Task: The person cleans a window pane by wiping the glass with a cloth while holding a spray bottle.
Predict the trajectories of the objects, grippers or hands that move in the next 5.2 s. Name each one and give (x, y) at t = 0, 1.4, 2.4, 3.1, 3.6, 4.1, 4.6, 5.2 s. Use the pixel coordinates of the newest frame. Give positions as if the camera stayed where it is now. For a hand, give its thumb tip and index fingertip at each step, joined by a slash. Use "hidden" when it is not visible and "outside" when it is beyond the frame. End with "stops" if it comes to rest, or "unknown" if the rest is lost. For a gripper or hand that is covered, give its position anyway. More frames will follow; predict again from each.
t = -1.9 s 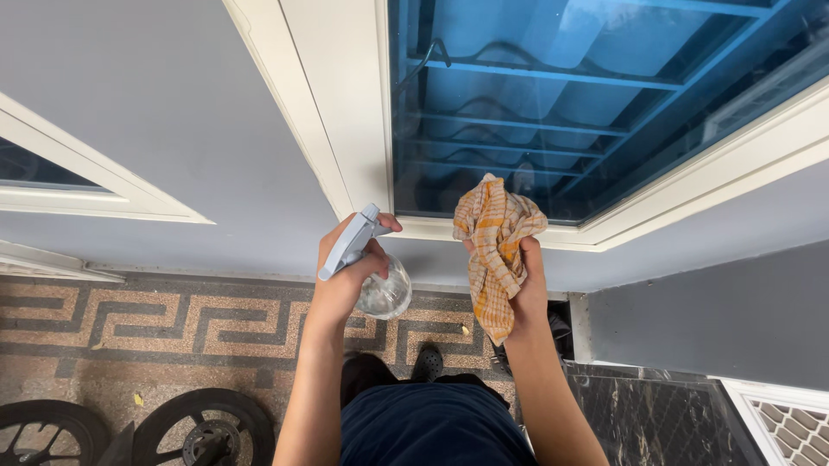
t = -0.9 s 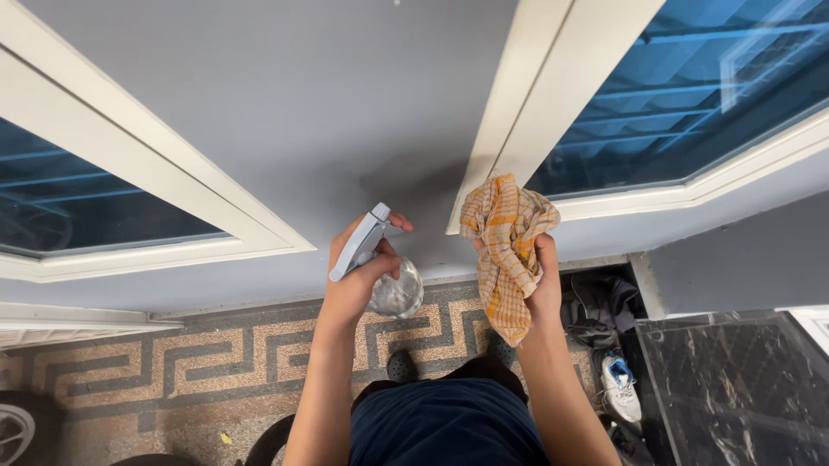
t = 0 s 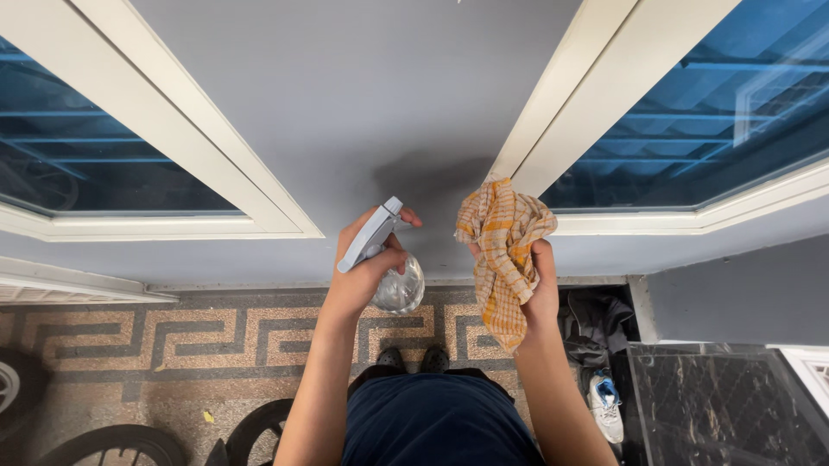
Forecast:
clear spray bottle with grey trigger: (387, 261) (252, 248) (203, 271) (132, 278) outside outside outside outside
orange and beige checked cloth: (504, 250) (343, 232) (323, 236) (293, 243) (203, 227) (71, 135) (133, 181) (141, 159)
left hand: (404, 256)/(410, 223) (267, 242)/(275, 209) (217, 262)/(227, 228) (146, 268)/(154, 231) outside/(6, 243) outside outside outside
right hand: (536, 235)/(503, 213) (368, 210)/(346, 190) (345, 217)/(325, 193) (302, 221)/(290, 199) (199, 230)/(222, 205) (72, 157)/(46, 125) (122, 185)/(115, 167) (140, 174)/(118, 149)

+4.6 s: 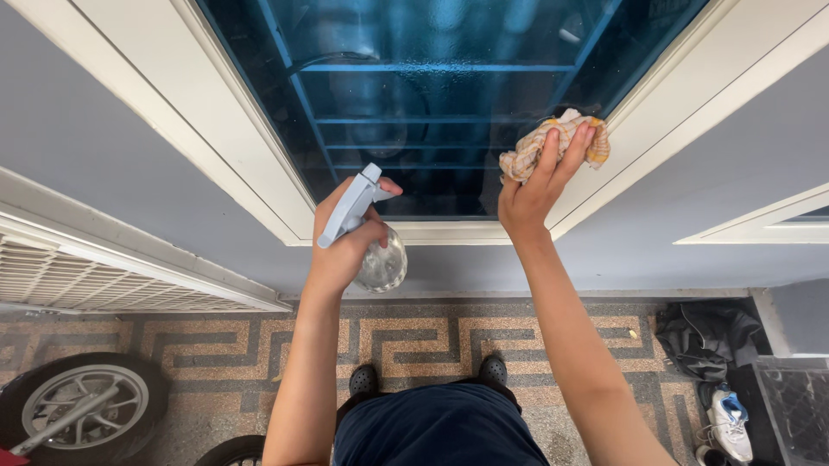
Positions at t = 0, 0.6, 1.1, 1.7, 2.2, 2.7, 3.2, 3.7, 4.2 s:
clear spray bottle with grey trigger: (369, 233) (375, 241) (361, 248) (371, 236) (371, 231) (355, 225) (342, 225) stops
orange and beige checked cloth: (554, 144) (556, 124) (551, 89) (561, 50) (599, 53) (566, 100) (462, 119) (412, 88) (448, 34)
left hand: (377, 228)/(391, 190) (387, 230)/(401, 205) (371, 240)/(386, 215) (383, 230)/(396, 198) (382, 225)/(396, 192) (365, 220)/(382, 185) (351, 220)/(366, 182) (345, 217)/(359, 178) (345, 217)/(359, 180)
right hand: (518, 152)/(554, 129) (523, 142)/(554, 112) (508, 114)/(544, 79) (512, 84)/(548, 40) (541, 86)/(582, 35) (521, 111)/(548, 79) (443, 134)/(438, 99) (402, 119)/(392, 76) (420, 76)/(426, 31)

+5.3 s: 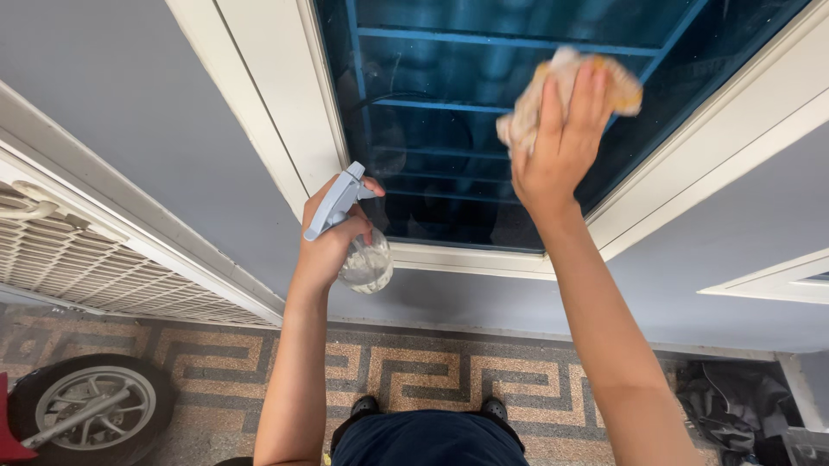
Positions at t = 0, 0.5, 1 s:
clear spray bottle with grey trigger: (355, 232) (355, 231) (381, 219)
orange and beige checked cloth: (569, 98) (514, 131) (483, 151)
left hand: (362, 227)/(375, 191) (361, 227)/(375, 190) (390, 211)/(405, 175)
right hand: (514, 129)/(541, 89) (479, 147)/(483, 118) (470, 161)/(460, 138)

